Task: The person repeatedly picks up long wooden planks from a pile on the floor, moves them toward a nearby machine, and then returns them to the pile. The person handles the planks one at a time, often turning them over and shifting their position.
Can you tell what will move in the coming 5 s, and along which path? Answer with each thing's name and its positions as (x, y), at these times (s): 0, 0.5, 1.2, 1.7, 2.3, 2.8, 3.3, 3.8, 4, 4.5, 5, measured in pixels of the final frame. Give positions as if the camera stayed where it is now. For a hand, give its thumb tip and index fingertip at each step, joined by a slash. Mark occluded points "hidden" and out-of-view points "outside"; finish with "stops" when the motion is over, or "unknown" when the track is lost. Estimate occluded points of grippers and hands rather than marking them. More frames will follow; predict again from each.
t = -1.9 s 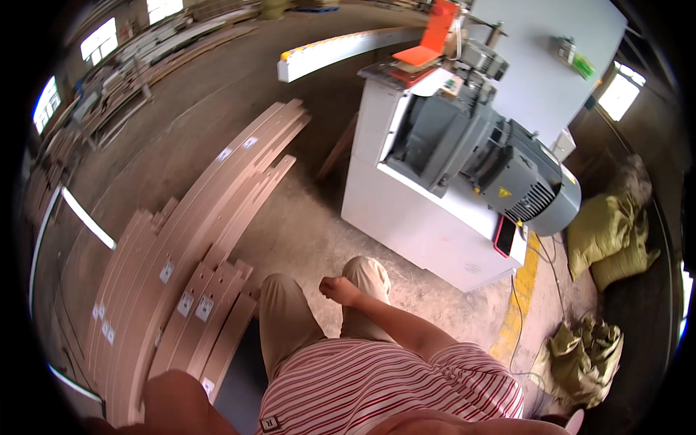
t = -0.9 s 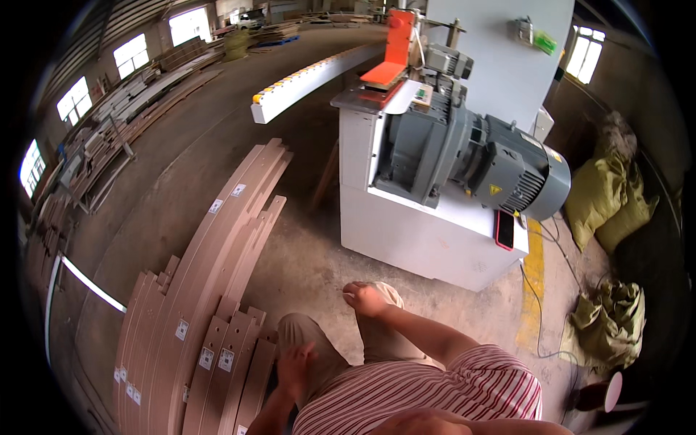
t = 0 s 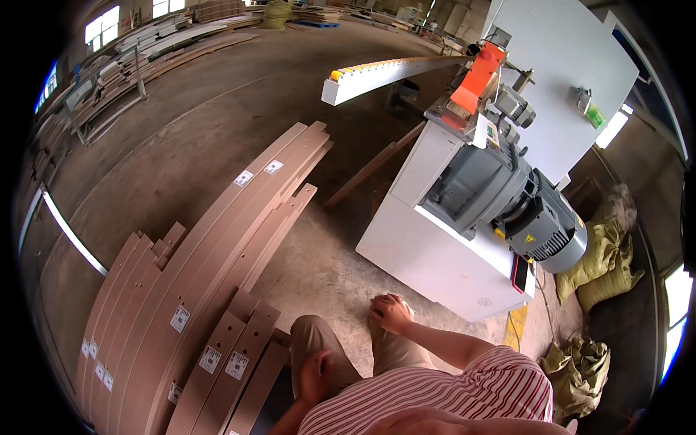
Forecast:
light brown plank with white label: hidden hidden hidden hidden (454, 119) (448, 133) (388, 183) (319, 413) outside outside outside
left hand: (330, 362)/(329, 354) (330, 359)/(328, 351) (271, 406)/(270, 403) (228, 432)/(237, 424) (285, 393)/(278, 385) (295, 387)/(291, 381) (302, 381)/(297, 371) outside outside outside/(239, 431) (282, 394)/(288, 386)
right hand: (372, 314)/(373, 308) (371, 311)/(371, 305) (383, 304)/(381, 300) (384, 307)/(382, 304) (396, 253)/(392, 262) (459, 134)/(450, 144) (439, 157)/(419, 167) (336, 292)/(324, 291) (308, 326)/(300, 328) (337, 316)/(333, 317) (377, 301)/(377, 295)

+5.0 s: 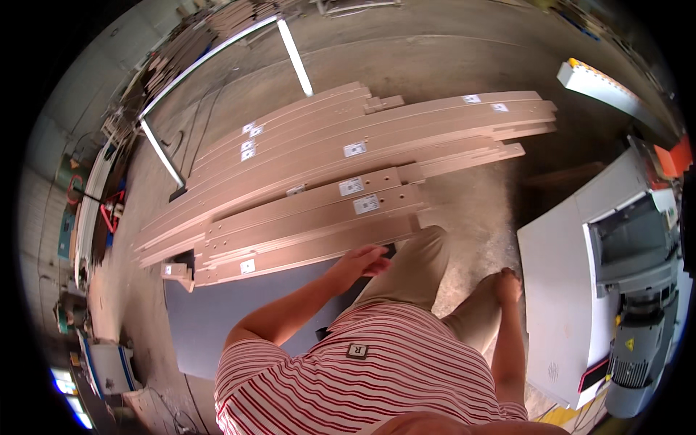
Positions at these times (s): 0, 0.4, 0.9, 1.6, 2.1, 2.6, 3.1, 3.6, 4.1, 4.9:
left hand: (373, 251)/(382, 253) (389, 396)/(561, 298) (131, 405)/(114, 423) outside unknown
right hand: (498, 275)/(502, 272) (495, 274)/(498, 274) (495, 273)/(497, 273) (494, 276)/(497, 273) (494, 275)/(497, 274) (493, 274)/(497, 274) (495, 277)/(499, 277) (494, 276)/(498, 276) (495, 277)/(498, 275) (590, 218)/(582, 218)

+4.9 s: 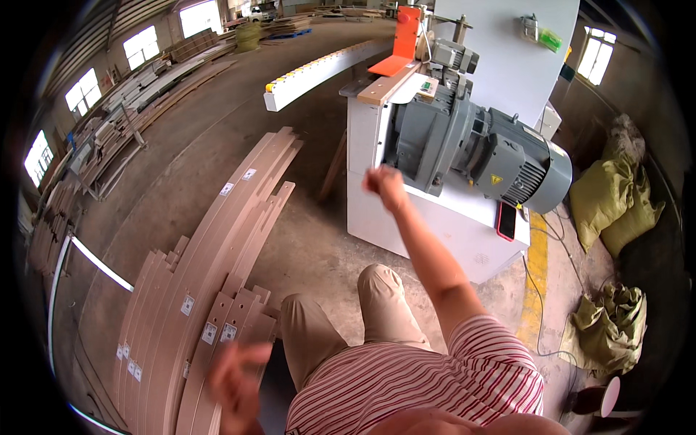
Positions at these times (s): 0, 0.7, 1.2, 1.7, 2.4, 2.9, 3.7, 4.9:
light brown plank with drilled holes: (389, 84) (365, 103) (337, 136) (255, 217) (248, 395) (250, 400) (257, 347) (257, 347)
left hand: (247, 382)/(235, 352) (304, 348)/(300, 337) (294, 332)/(296, 321) (180, 348)/(175, 313) outside outside/(238, 429) (265, 332)/(291, 316) unknown
right hand: (368, 171)/(363, 178) (367, 108)/(365, 119) (345, 129)/(333, 145) (249, 254)/(239, 258) (289, 308)/(287, 311) (292, 305)/(289, 308) (359, 279)/(359, 276) (361, 279)/(361, 276)

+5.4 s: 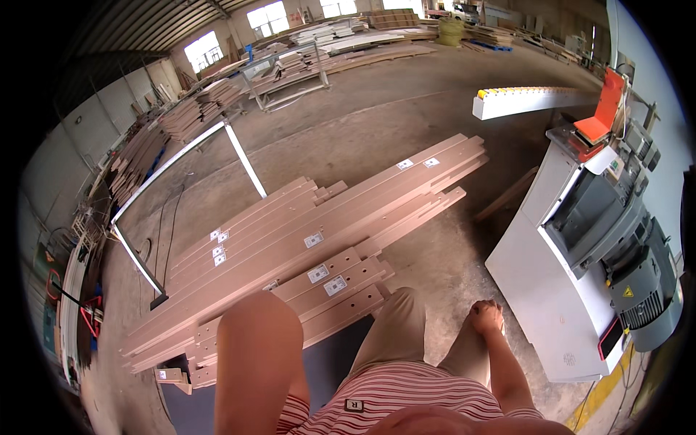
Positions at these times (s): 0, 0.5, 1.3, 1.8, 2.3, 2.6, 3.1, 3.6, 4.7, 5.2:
right hand: (472, 311)/(473, 310) (469, 310)/(470, 309) (469, 309)/(470, 308) (468, 309)/(471, 308) (469, 310)/(472, 308) (466, 311)/(469, 309) (467, 308)/(472, 306) (468, 303)/(471, 304) (506, 248)/(500, 255) (567, 160)/(562, 159)

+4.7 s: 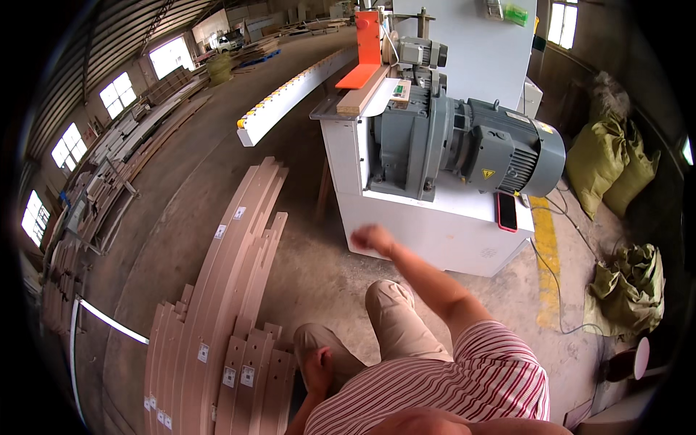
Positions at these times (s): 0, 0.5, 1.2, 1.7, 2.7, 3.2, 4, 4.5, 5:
long light brown plank with white label: (362, 90) (357, 105) (327, 144) (292, 200) (260, 252) (257, 269) (250, 273) (227, 303) (225, 405)
left hand: (329, 353)/(328, 350) (332, 352)/(332, 348) (333, 353)/(332, 347) (305, 338)/(292, 317) (245, 360)/(229, 322) (235, 372)/(217, 386) (238, 400)/(221, 347) outside/(182, 417) outside
right hand: (354, 230)/(354, 240) (352, 122)/(347, 125) (327, 156)/(316, 180) (302, 206)/(293, 238) (310, 191)/(297, 230) (328, 163)/(315, 192) (318, 175)/(305, 211) (325, 148)/(308, 179) (262, 260)/(256, 263)

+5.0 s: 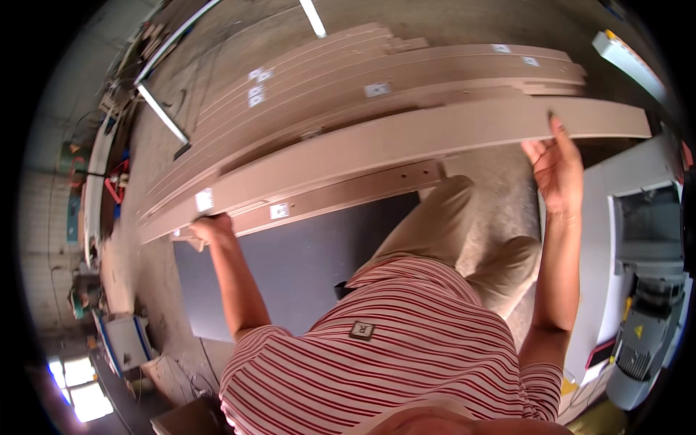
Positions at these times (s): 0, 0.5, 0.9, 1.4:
long light brown plank with white label: (359, 150) (342, 204) (367, 191) (390, 180)
left hand: (182, 210)/(187, 194) (234, 242)/(246, 231) (247, 223)/(264, 228) (245, 218)/(263, 221)
right hand: (556, 124)/(543, 114) (482, 170)/(478, 168) (480, 165)/(477, 166) (481, 166)/(476, 162)

